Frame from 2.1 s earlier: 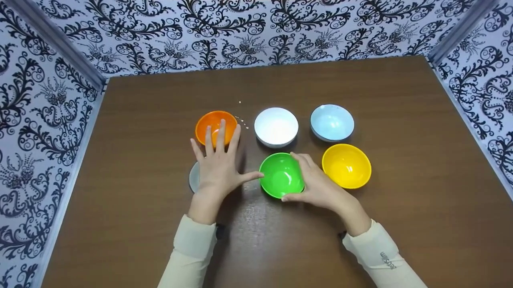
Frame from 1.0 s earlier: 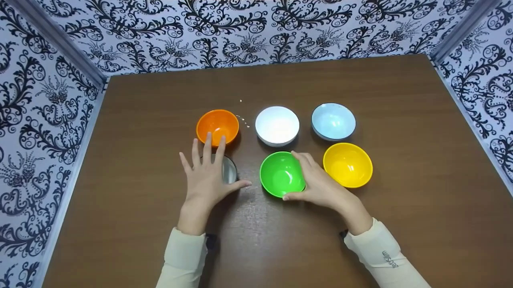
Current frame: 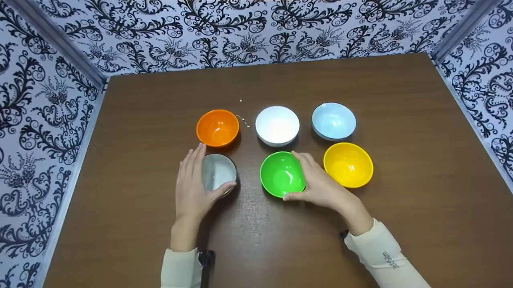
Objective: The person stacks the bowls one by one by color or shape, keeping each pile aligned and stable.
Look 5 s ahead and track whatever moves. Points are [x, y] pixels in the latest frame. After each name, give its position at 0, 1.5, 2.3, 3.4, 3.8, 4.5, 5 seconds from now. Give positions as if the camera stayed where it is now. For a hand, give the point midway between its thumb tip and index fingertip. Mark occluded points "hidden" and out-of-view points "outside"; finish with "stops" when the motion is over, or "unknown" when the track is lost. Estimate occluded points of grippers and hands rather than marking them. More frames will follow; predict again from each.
left hand: [222, 166] [207, 174] [201, 174] [196, 181] [197, 182] [199, 180] [202, 178]

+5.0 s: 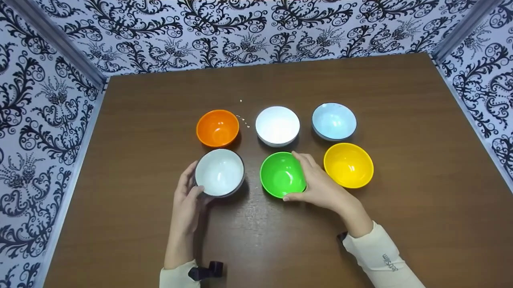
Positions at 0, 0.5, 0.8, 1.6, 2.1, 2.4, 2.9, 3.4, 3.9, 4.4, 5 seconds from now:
dark bowl with white interior: [220, 173] [224, 172] [227, 171] [236, 170] [242, 169] [244, 168] [251, 167] [260, 168] [265, 167] [273, 164] [281, 165]
left hand: [202, 178] [205, 176] [208, 175] [217, 173] [222, 171] [224, 169] [230, 167] [240, 167] [250, 168] [260, 170] [270, 171]

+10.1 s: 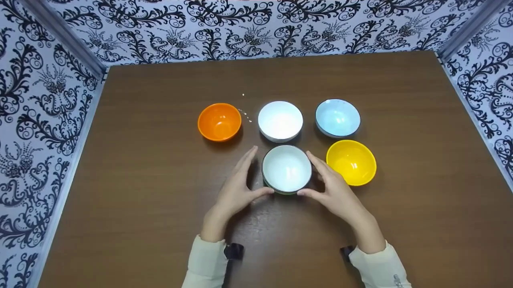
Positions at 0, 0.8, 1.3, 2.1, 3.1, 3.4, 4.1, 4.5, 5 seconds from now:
left hand: [267, 171] [247, 156] [233, 145] [217, 138] [211, 133] [212, 133] [211, 132] stops

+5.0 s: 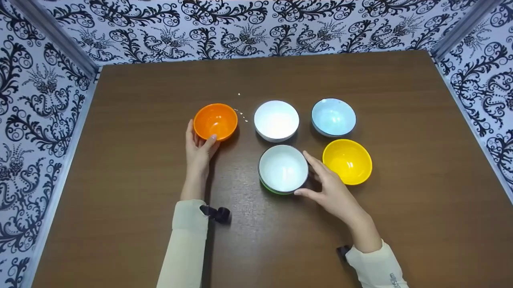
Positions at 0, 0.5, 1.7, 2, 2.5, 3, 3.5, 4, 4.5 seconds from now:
orange bowl: [216, 122] [216, 123] [231, 116] [240, 118] [254, 125] [263, 135] [274, 143] [283, 150] [285, 154]
left hand: [205, 130] [204, 131] [216, 123] [225, 124] [238, 130] [247, 138] [257, 144] [267, 150] [270, 158]

